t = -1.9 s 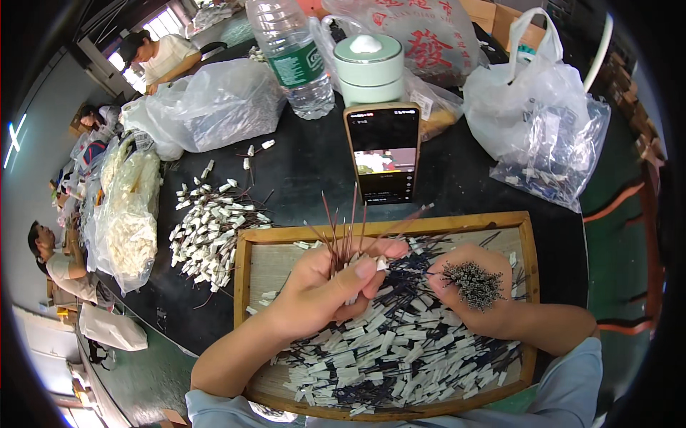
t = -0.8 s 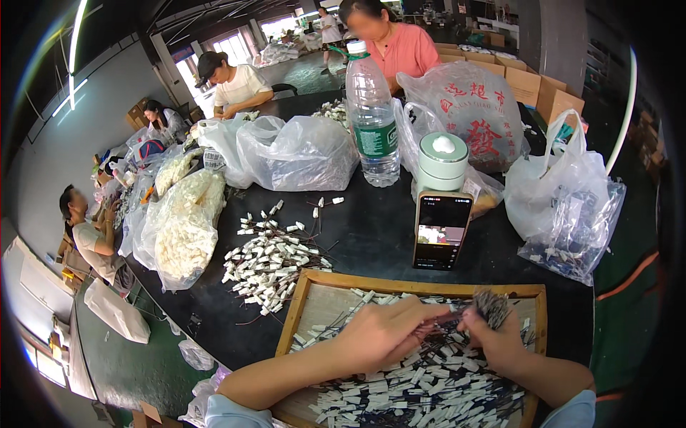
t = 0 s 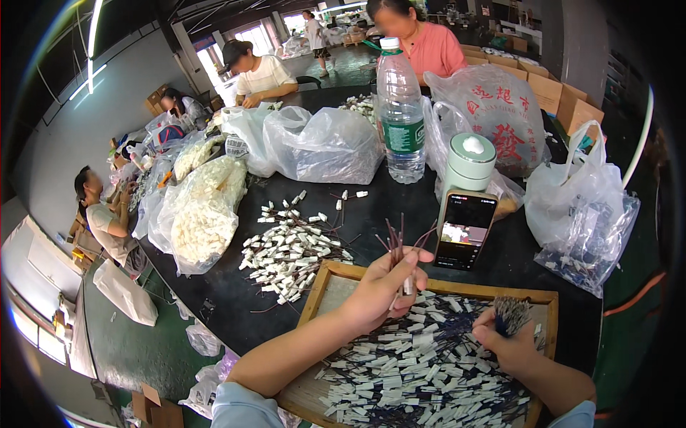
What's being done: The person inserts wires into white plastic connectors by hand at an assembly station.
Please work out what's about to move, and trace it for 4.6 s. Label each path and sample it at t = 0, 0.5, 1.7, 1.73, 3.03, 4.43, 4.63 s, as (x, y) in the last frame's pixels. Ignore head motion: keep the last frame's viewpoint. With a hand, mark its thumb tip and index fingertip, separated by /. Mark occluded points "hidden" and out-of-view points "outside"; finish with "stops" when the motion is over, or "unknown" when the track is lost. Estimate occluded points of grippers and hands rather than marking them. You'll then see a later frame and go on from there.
bundle of blue wires with metal tips: (509, 316) (513, 299) (506, 335) (505, 331) (525, 297) (515, 331) (511, 333)
bunch of white connectors with brown wires: (402, 270) (433, 270) (433, 326) (430, 325) hidden (417, 315) (422, 319)
left hand: (415, 257)/(430, 260) (444, 281)/(446, 281) (447, 326)/(464, 302) (447, 324)/(464, 301) (447, 339)/(472, 313) (441, 328)/(449, 306) (442, 334)/(451, 314)
right hand: (477, 329)/(481, 330) (495, 312)/(496, 307) (465, 336)/(474, 331) (465, 335)/(473, 330) (498, 311)/(500, 307) (471, 335)/(471, 327) (468, 336)/(468, 327)

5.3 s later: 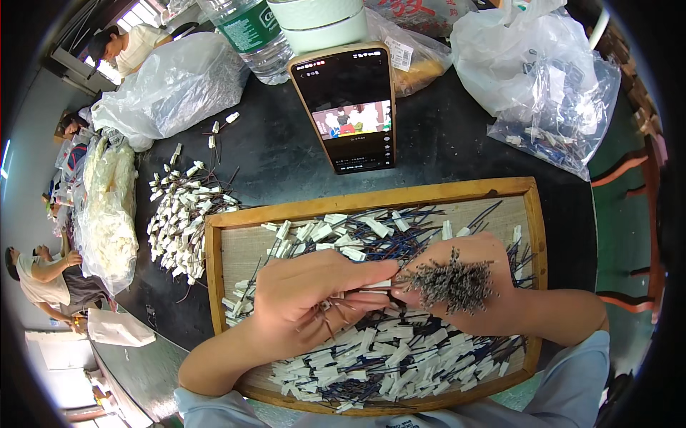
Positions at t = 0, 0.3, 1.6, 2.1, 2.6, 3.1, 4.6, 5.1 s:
bundle of blue wires with metal tips: (454, 286) (484, 256) (476, 256) (476, 278) (470, 286) (458, 284) (498, 245) (445, 230)
bunch of white connectors with brown wires: (338, 303) (310, 269) (314, 245) (337, 268) (339, 268) (368, 289) (331, 266) (283, 227)
left hand: (379, 305)/(394, 262) (347, 269)/(349, 239) (345, 250)/(367, 245) (340, 267)/(364, 209) (325, 260)/(341, 192) (344, 263)/(362, 212) (317, 229)/(321, 208) (270, 181)/(293, 191)
right hand: (409, 301)/(407, 279) (421, 271)/(422, 255) (416, 280)/(416, 254) (408, 296)/(415, 280) (406, 303)/(408, 281) (407, 302)/(410, 282) (422, 264)/(422, 245) (409, 256)/(405, 252)

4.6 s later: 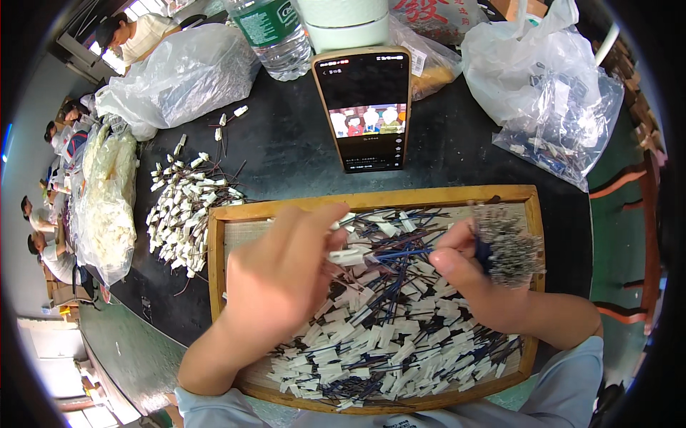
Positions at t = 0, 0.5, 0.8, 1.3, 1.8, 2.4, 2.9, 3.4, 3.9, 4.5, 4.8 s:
bundle of blue wires with metal tips: (503, 247) (453, 232) (464, 243) (479, 285) (457, 310) (469, 261) (454, 249) (467, 270) (471, 279) (462, 321) (477, 277)
bunch of white connectors with brown wires: (341, 263) (294, 223) (302, 231) (334, 254) (376, 284) (324, 241) (301, 218) (329, 253) (330, 266) (362, 303) (323, 260)
left hand: (329, 226)/(334, 206) (283, 176)/(307, 187) (293, 187)/(324, 198) (348, 235)/(365, 245) (390, 305)/(380, 276) (359, 249)/(354, 253) (314, 193)/(332, 209) (353, 235)/(352, 260) (352, 254)/(363, 276) (401, 324)/(388, 321) (348, 258)/(354, 276)
right hand: (430, 264)/(430, 245) (418, 256)/(413, 251) (420, 257)/(415, 252) (415, 296)/(421, 280) (414, 326)/(413, 292) (419, 270)/(430, 264) (416, 276)/(421, 252) (412, 292)/(425, 284) (413, 298)/(422, 282) (416, 342)/(409, 318) (411, 294)/(424, 272)

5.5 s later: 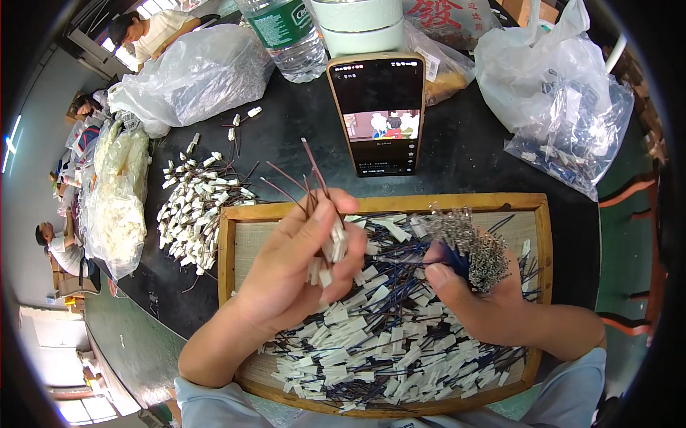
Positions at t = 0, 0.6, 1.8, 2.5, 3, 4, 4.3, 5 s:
bundle of blue wires with metal tips: (472, 249) (491, 280) (477, 289) (460, 272) (474, 275) (479, 280) (478, 281) (457, 274)
bunch of white connectors with brown wires: (329, 238) (338, 268) (345, 280) (292, 216) (339, 236) (347, 270) (345, 286) (351, 283)
left hand: (319, 199)/(356, 215) (369, 276)/(385, 256) (379, 285)/(390, 282) (285, 176)/(323, 171) (339, 226)/(368, 255) (367, 281)/(362, 269) (379, 293)/(367, 269) (383, 297)/(370, 275)
right hand: (432, 275)/(428, 250) (426, 288)/(436, 273) (425, 305)/(428, 284) (415, 293)/(426, 271) (421, 289)/(425, 268) (421, 294)/(428, 277) (421, 298)/(427, 275) (419, 297)/(416, 277)

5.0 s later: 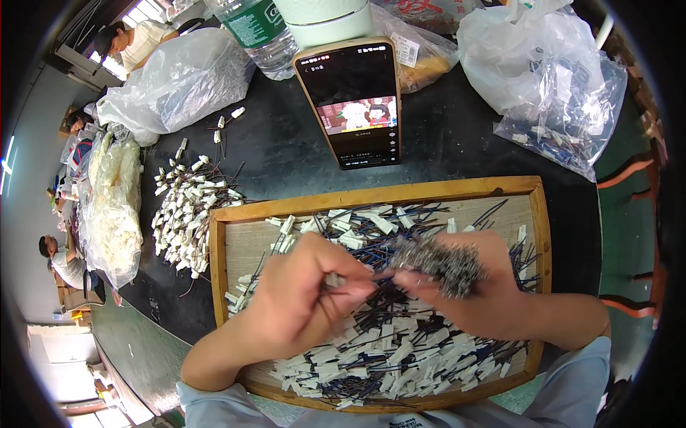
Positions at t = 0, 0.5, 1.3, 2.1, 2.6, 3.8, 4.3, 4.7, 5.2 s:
bundle of blue wires with metal tips: (446, 267) (470, 271) (474, 277) (475, 273) (452, 303) (473, 255) (473, 283) (469, 288) (478, 243)
bunch of white connectors with brown wires: (334, 281) (269, 217) (316, 276) (324, 293) (352, 324) (302, 239) (346, 278) (371, 289) (331, 256)
left hand: (369, 294)/(353, 272) (284, 197)/(325, 201) (348, 268)/(373, 227) (359, 289)/(389, 242) (375, 301)/(413, 248) (294, 204)/(336, 178) (337, 268)/(348, 276) (371, 307)/(369, 284) (323, 256)/(333, 246)
right hand: (406, 293)/(402, 272) (409, 291)/(409, 270) (413, 298)/(413, 278) (416, 292)/(418, 277) (410, 315)/(405, 292) (415, 276)/(420, 254) (408, 306)/(407, 282) (408, 317)/(405, 298) (416, 266)/(421, 259)

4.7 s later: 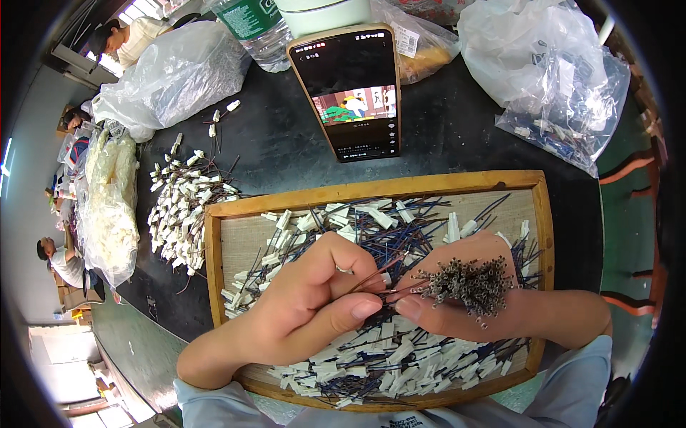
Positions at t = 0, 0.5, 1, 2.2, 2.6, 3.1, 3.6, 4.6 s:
bundle of blue wires with metal tips: (472, 286) (481, 239) (460, 271) (422, 308) (418, 314) (497, 249) (503, 241) (515, 280)
bunch of white connectors with brown wires: (370, 288) (328, 253) (381, 281) hidden (343, 319) (331, 258) (334, 231) (332, 220)
left hand: (370, 306)/(367, 283) (319, 253)/(330, 243) (365, 280)/(381, 261) (372, 304)/(370, 293) (368, 306)/(368, 298) (352, 285)/(357, 240) (322, 240)/(342, 203) (323, 233)/(316, 197)
right hand: (408, 316)/(405, 296) (417, 263)/(422, 256) (406, 301)/(414, 279) (418, 312)/(397, 275) (419, 320)/(393, 286) (434, 262)/(442, 262) (444, 242)/(449, 254) (448, 270)/(456, 233)

